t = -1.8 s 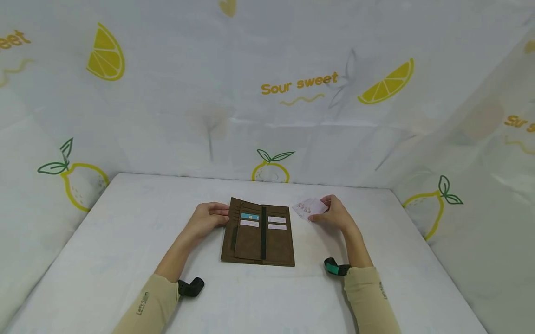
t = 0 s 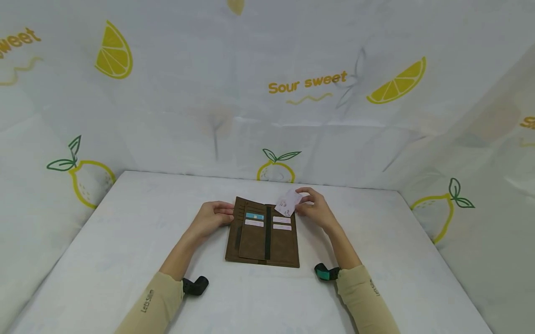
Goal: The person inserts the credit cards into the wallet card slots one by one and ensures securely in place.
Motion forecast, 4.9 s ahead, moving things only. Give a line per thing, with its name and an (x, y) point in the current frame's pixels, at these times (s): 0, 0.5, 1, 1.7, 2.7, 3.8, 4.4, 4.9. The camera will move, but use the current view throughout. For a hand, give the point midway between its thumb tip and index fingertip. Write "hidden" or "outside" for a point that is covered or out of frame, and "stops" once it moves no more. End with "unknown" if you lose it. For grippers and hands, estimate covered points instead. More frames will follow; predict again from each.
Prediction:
pale pink patterned card: (288, 203) (286, 202) (284, 205) (283, 209) (282, 215) stops
right hand: (303, 200) (300, 201) (296, 203) (292, 210) (293, 216) (319, 201) (321, 205) (319, 207)

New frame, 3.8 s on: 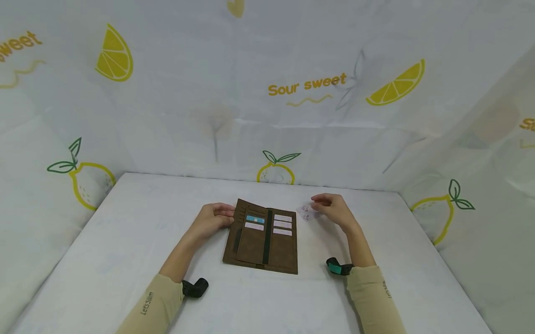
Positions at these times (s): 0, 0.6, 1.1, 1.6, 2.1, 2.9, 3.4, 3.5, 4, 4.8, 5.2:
pale pink patterned card: (308, 212) (308, 211) (309, 211) (309, 210) (306, 209) (277, 205) (264, 203) (263, 203) (258, 202) stops
right hand: (319, 203) (321, 207) (319, 208) (321, 205) (320, 195) (286, 192) (271, 190) (270, 190) (263, 189) (264, 197) (265, 200)

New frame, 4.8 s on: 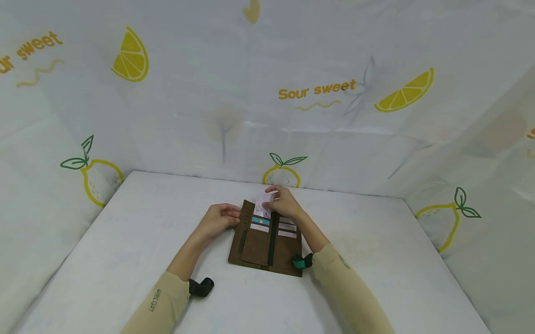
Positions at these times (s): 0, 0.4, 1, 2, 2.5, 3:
right hand: (269, 199) (271, 202) (270, 208) (268, 215) (269, 215) (275, 212)

